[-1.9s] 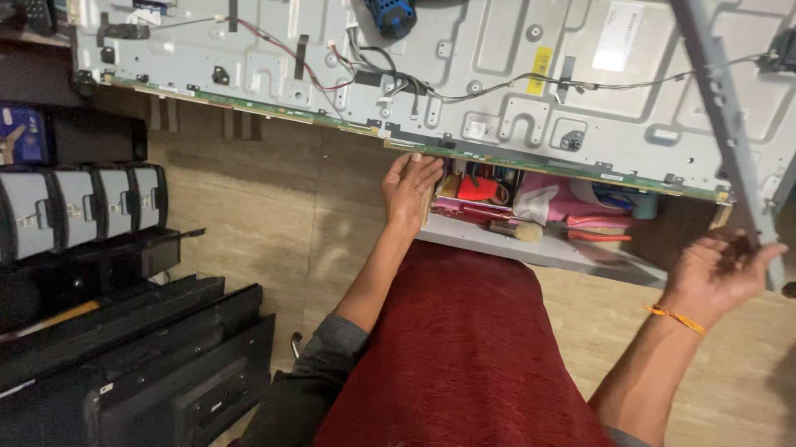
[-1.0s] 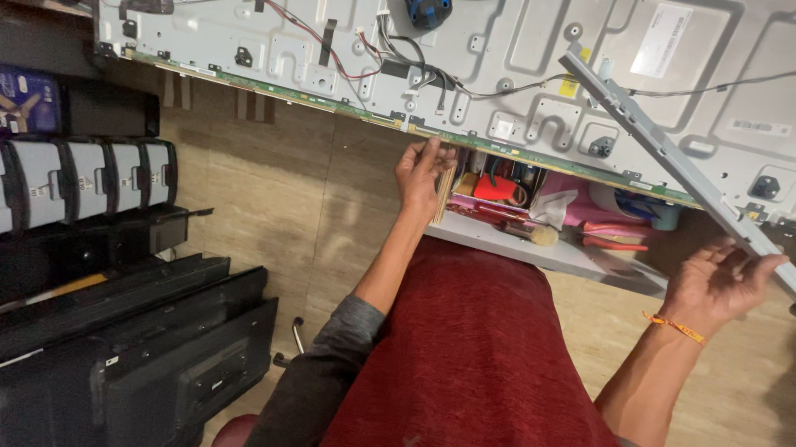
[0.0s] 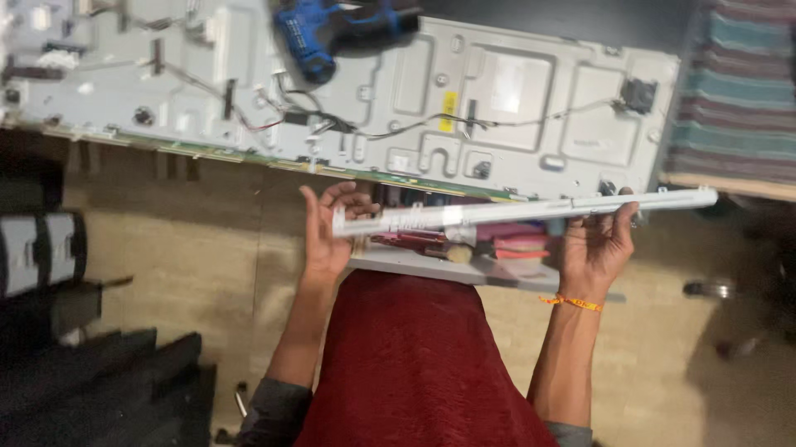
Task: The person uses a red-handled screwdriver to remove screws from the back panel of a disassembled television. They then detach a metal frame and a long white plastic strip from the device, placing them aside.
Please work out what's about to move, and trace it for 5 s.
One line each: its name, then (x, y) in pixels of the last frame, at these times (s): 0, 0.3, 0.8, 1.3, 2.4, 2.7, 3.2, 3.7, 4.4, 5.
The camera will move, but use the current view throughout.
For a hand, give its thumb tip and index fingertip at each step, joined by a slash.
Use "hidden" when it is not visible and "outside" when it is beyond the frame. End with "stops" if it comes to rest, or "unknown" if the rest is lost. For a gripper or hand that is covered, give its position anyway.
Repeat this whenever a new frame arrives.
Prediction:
long silver-white metal strip: (525, 211) (442, 147) (147, 11) outside outside stops
red-handled screwdriver: hidden hidden outside outside outside (37, 36) outside outside outside outside
left hand: (306, 190)/(355, 191) (307, 263)/(325, 244) (103, 185)/(115, 193) outside (8, 140)/(12, 138) outside outside outside outside outside
right hand: (632, 208)/(623, 192) (468, 108)/(465, 96) (151, 50)/(155, 40) (199, 128)/(207, 125) outside outside outside outside outside outside

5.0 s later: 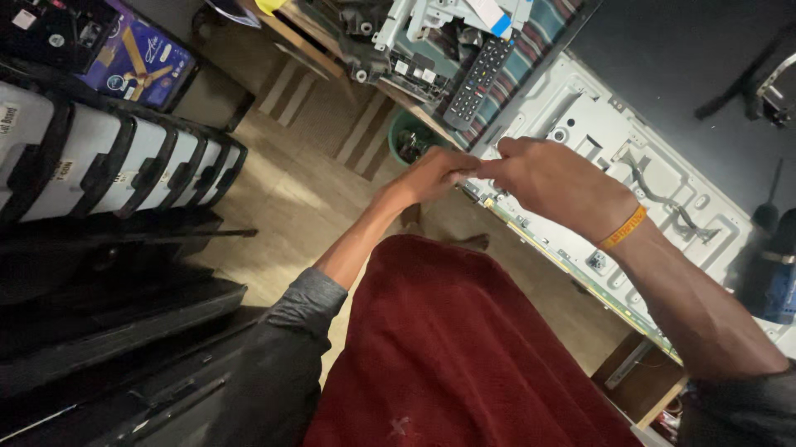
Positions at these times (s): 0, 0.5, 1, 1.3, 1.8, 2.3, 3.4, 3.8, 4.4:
red-handled screwdriver: (488, 166) (476, 176) (477, 174) (481, 173) (486, 160) (559, 158) (599, 108) (555, 107) (550, 102)
left hand: (466, 176)/(482, 163) (469, 181)/(480, 169) (475, 186)/(477, 166) (469, 182)/(475, 167) (475, 182)/(478, 161) (464, 138)/(472, 152) (458, 130)/(471, 144) (462, 98)/(473, 113) (467, 115)/(481, 125)
right hand: (494, 183)/(484, 167) (484, 190)/(481, 167) (481, 189)/(488, 174) (470, 187)/(489, 164) (472, 181)/(476, 142) (549, 168)/(576, 141) (592, 100)/(633, 84) (570, 111)/(555, 101) (555, 96)/(555, 85)

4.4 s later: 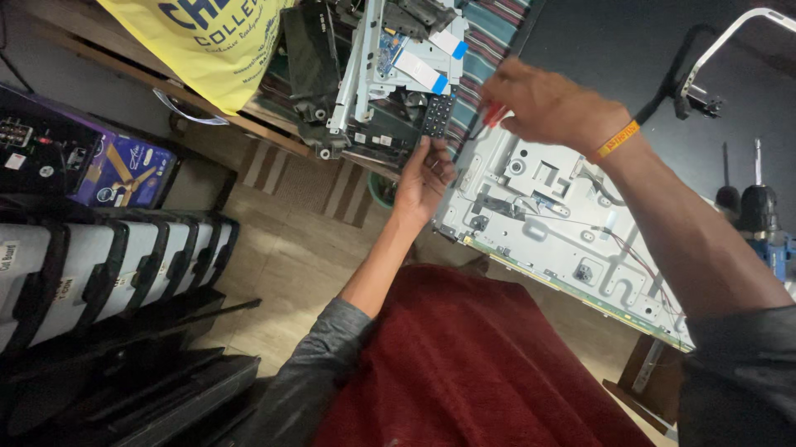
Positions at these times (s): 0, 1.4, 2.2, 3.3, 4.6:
red-handled screwdriver: (493, 117) (616, 112) (592, 24) (563, 28) (605, 29)
left hand: (423, 142)/(438, 148) (499, 132)/(501, 130) (487, 112)/(499, 114) (476, 114)/(489, 114) (496, 86)/(514, 88)
right hand: (492, 113)/(490, 102) (619, 110)/(657, 79) (586, 23)/outside (556, 22)/(577, 14) (619, 39)/(623, 15)

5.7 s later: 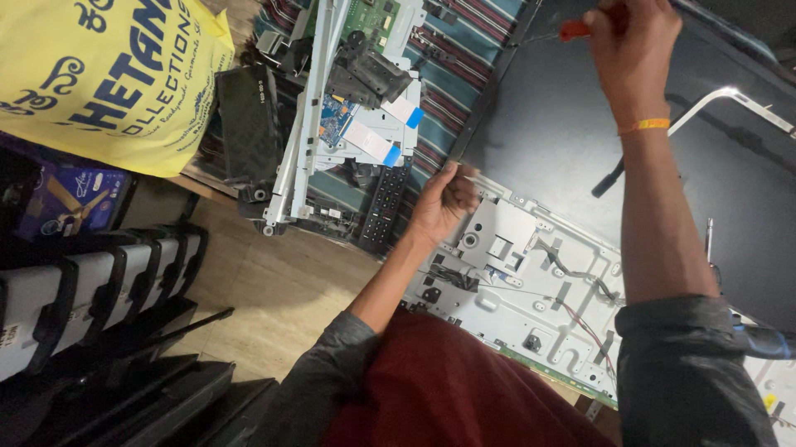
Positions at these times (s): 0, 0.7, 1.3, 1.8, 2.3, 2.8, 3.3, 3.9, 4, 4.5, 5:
red-handled screwdriver: (572, 30) (550, 28) (535, 27) (524, 8) (539, 30) (533, 22) (543, 17) (551, 27) (568, 27) (622, 121) outside
left hand: (450, 165)/(471, 174) (445, 192)/(467, 198) (430, 187)/(451, 193) (432, 184)/(452, 187) (432, 185)/(449, 189) (438, 188)/(456, 193) (442, 182)/(461, 188) (450, 170)/(468, 172) (452, 163)/(470, 162) (490, 128)/(500, 128) (469, 134)/(492, 145)

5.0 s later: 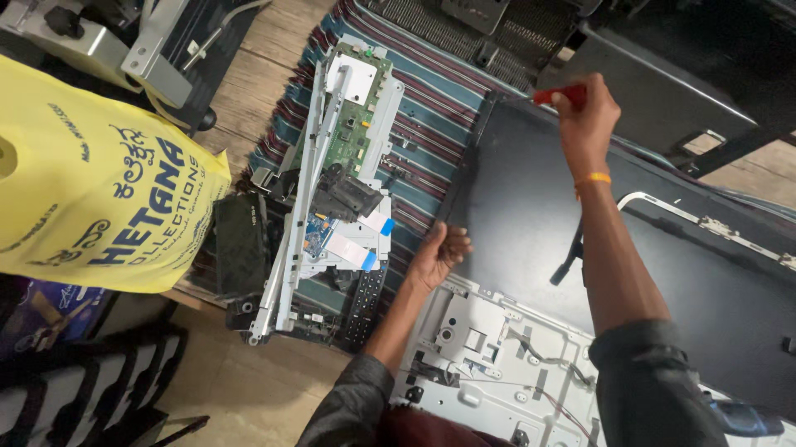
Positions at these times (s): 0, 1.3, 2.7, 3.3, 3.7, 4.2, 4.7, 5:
red-handled screwdriver: (552, 96) (521, 54) (508, 68) (509, 57) (509, 59) (505, 60) (505, 75) (537, 133)
left hand: (438, 224)/(460, 232) (436, 215)/(459, 222) (433, 222)/(454, 230) (434, 220)/(455, 230) (431, 218)/(454, 227) (429, 217)/(454, 224) (428, 214)/(454, 216) (427, 211)/(458, 210)
right hand: (557, 95)/(573, 88) (517, 36)/(535, 36) (515, 64)/(503, 62) (523, 54)/(513, 40) (511, 51)/(528, 54) (508, 52)/(511, 36) (509, 63)/(512, 50) (542, 146)/(555, 130)

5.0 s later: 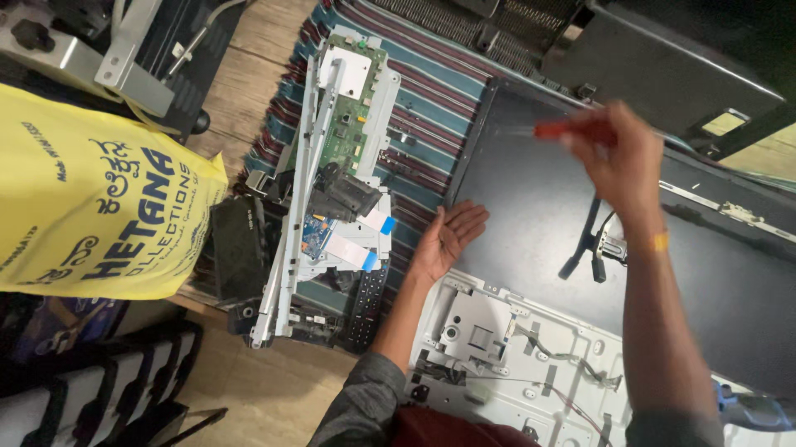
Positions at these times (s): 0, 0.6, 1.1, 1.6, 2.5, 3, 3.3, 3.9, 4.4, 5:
red-handled screwdriver: (557, 129) (539, 231) (596, 175) (569, 58) (542, 62) (537, 49) (534, 40) (549, 42) (549, 45) (574, 170)
left hand: (438, 209)/(470, 207) (454, 208)/(478, 217) (465, 216)/(482, 230) (450, 213)/(479, 231) (455, 208)/(480, 224) (450, 211)/(475, 227) (450, 210)/(476, 226) (454, 210)/(477, 227) (455, 208)/(478, 225) (460, 202)/(484, 202)
right hand: (562, 143)/(577, 125) (547, 242)/(558, 228) (631, 169)/(645, 163) (584, 49)/(598, 35) (551, 58)/(555, 54) unknown

